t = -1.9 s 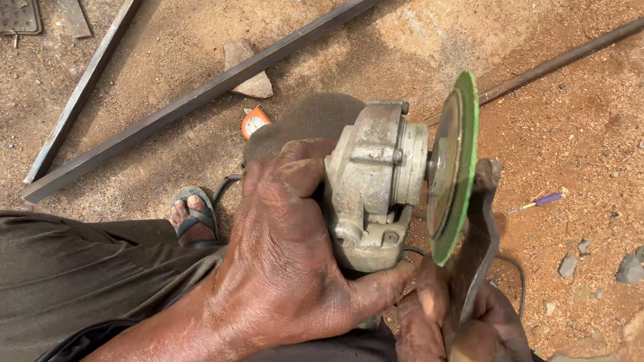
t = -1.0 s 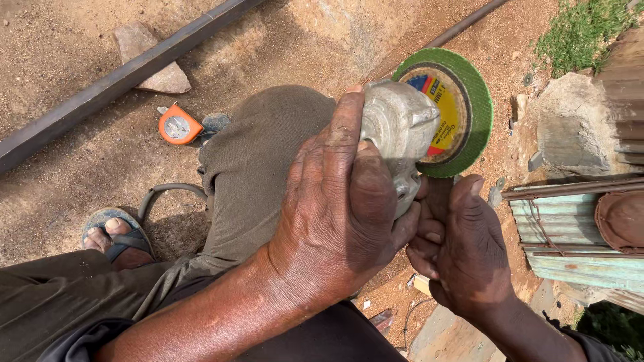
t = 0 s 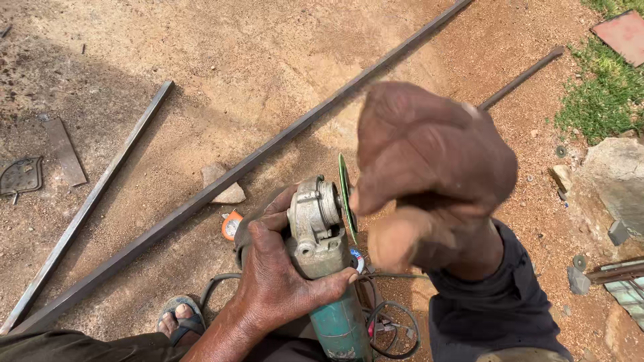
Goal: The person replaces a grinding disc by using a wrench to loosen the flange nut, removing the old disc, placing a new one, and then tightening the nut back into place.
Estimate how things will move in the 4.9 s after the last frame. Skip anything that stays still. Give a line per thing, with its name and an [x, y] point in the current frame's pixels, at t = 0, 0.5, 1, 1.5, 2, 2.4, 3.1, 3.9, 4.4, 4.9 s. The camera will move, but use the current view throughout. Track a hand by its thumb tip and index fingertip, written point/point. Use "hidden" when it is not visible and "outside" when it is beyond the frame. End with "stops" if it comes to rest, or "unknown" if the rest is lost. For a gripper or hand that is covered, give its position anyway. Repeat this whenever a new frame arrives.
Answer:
teal angle grinder: [327, 266] [328, 272] [330, 272] [325, 277] [319, 285] [321, 289] [321, 286] [325, 290] [318, 300] [300, 285]
green cutting disc: [347, 199] [332, 201] [340, 193] [333, 194] [325, 201] [321, 198] [321, 198] [320, 200] [310, 215] [298, 219]
small worn dark disc: [331, 187] [333, 202] [342, 194] [336, 196] [327, 204] [325, 200] [326, 203] [326, 203] [312, 221] [340, 292]
round metal flange nut: hidden [336, 201] [344, 194] [331, 204] [306, 219] [307, 217] [334, 206] [365, 228] [366, 227] hidden
left hand: [347, 274]/[327, 213] [330, 277]/[276, 205] [336, 266]/[282, 197] [328, 270]/[276, 198] [319, 272]/[276, 201] [319, 271]/[274, 201] [320, 269]/[273, 204] [316, 274]/[265, 188] [277, 263]/[274, 193] [298, 300]/[259, 204]
right hand: [388, 210]/[371, 188] [405, 222]/[398, 216] [368, 205]/[378, 176] [334, 218]/[344, 178] [313, 238]/[304, 212] [300, 238]/[303, 196] [321, 217]/[324, 189] [303, 251]/[320, 193] [309, 254]/[339, 175] [335, 324]/[352, 255]

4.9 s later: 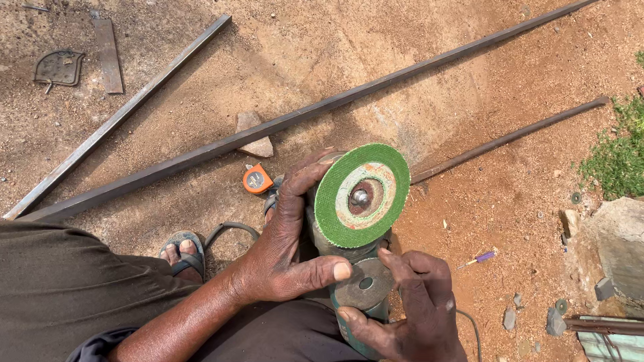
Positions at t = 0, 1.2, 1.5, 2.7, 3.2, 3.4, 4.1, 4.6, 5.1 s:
teal angle grinder: [347, 259] [364, 281] [364, 278] [360, 268] [363, 269] [363, 270] [361, 274] [356, 279] [343, 280]
green cutting disc: [362, 196] [351, 197] [358, 195] [467, 198] [441, 189] [427, 226] [422, 233] [408, 243] [408, 243]
small worn dark disc: [364, 284] [450, 202] [461, 200] [529, 245] [511, 227] [450, 251] [407, 239] hidden hidden
round metal flange nut: hidden hidden hidden hidden hidden hidden hidden [457, 202] [369, 202]
left hand: [342, 273]/[326, 172] [356, 266]/[321, 160] [355, 265]/[310, 166] [354, 280]/[319, 162] [357, 258]/[320, 170] [358, 252]/[329, 171] [366, 244]/[316, 170] [374, 253]/[329, 176] [361, 250]/[310, 170]
right hand: [350, 313]/[388, 252] [405, 194]/[401, 198] [405, 196]/[406, 197] [487, 203]/[466, 194] [462, 210]/[454, 213] [437, 242]/[432, 243] [406, 235]/[420, 222] [447, 208]/[470, 177] [361, 222]/[370, 204]

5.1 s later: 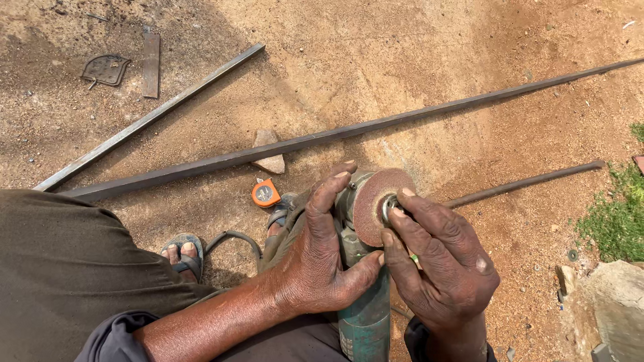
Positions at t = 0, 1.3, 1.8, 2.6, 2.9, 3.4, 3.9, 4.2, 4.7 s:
teal angle grinder: [362, 282] [359, 281] [353, 281] [352, 276] [359, 275] [365, 276] [373, 279] [373, 291] [379, 306]
reddish-brown grinding disc: [382, 206] [381, 201] [381, 201] [379, 200] [385, 203] [390, 197] [388, 205] [401, 218] [400, 222]
round metal flange nut: [392, 209] [389, 204] [391, 205] [384, 202] [392, 204] [395, 199] [393, 208] [406, 222] hidden
left hand: [378, 256]/[342, 173] [379, 250]/[341, 171] [381, 249]/[342, 171] [379, 249]/[340, 169] [380, 258]/[338, 166] [382, 259]/[347, 184] [386, 263]/[356, 183] [389, 277]/[362, 184] [377, 297]/[372, 187]
right hand: [383, 228]/[395, 210] [370, 223]/[399, 203] [390, 250]/[435, 197] [396, 236]/[440, 196] [355, 237]/[399, 156] [418, 185]/[423, 146] [396, 255]/[428, 186] [368, 269]/[422, 175] [372, 222]/[403, 182]

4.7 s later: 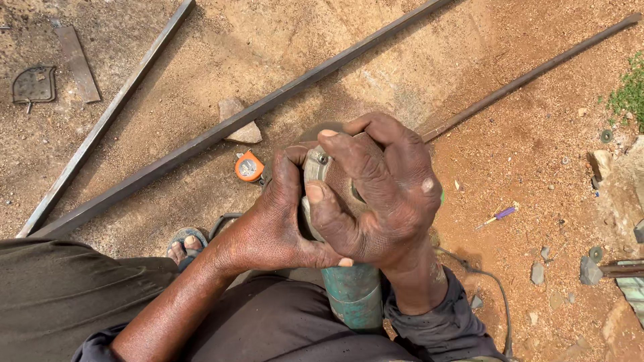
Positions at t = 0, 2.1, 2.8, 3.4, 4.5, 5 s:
teal angle grinder: [350, 277] hidden [340, 251] [319, 264] [312, 267] [318, 273]
flat metal pin wrench: hidden [389, 160] [424, 161] [370, 197] [382, 214] [378, 215]
reddish-brown grinding disc: [347, 186] hidden [343, 202] [340, 203] [346, 217] [337, 218]
round metal flange nut: hidden hidden [351, 205] [347, 205] [357, 220] [343, 221]
right hand: [305, 197]/[324, 145] [388, 194]/[396, 190] [435, 178]/[415, 153] [400, 207]/[376, 166] [372, 211]/[387, 187] [406, 227]/[395, 191]

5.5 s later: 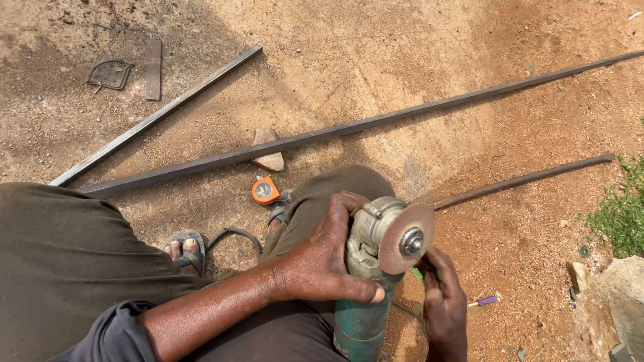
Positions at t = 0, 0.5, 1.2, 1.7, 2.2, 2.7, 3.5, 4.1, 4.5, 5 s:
teal angle grinder: [367, 277] [488, 312] [441, 188] [388, 171] [376, 170] [361, 167] [359, 166] [357, 163] [360, 165] [362, 167]
reddish-brown grinding disc: [406, 238] [548, 315] [484, 165] [427, 132] [373, 129] [333, 143] stops
round metal flange nut: [412, 241] [555, 320] [486, 165] [429, 132] [371, 130] [331, 144] stops
long square steel tube: [337, 131] [337, 131] [337, 131] [337, 131] [309, 133] [297, 148] [291, 151] [289, 151] [293, 149] [294, 148]
left hand: [379, 297]/[367, 206] [479, 347]/[500, 276] [339, 200]/[340, 182] [359, 203]/[355, 189] [257, 175]/[251, 157] [215, 188]/[212, 187] [220, 187]/[217, 183] stops
right hand: [430, 273]/[435, 245] [454, 294]/[443, 267] [427, 207]/[414, 196] [393, 159]/[384, 161] [364, 177]/[376, 171] [355, 181]/[368, 162] [353, 180]/[368, 159] [352, 179]/[367, 156] [355, 179]/[370, 156] [358, 182]/[371, 158]

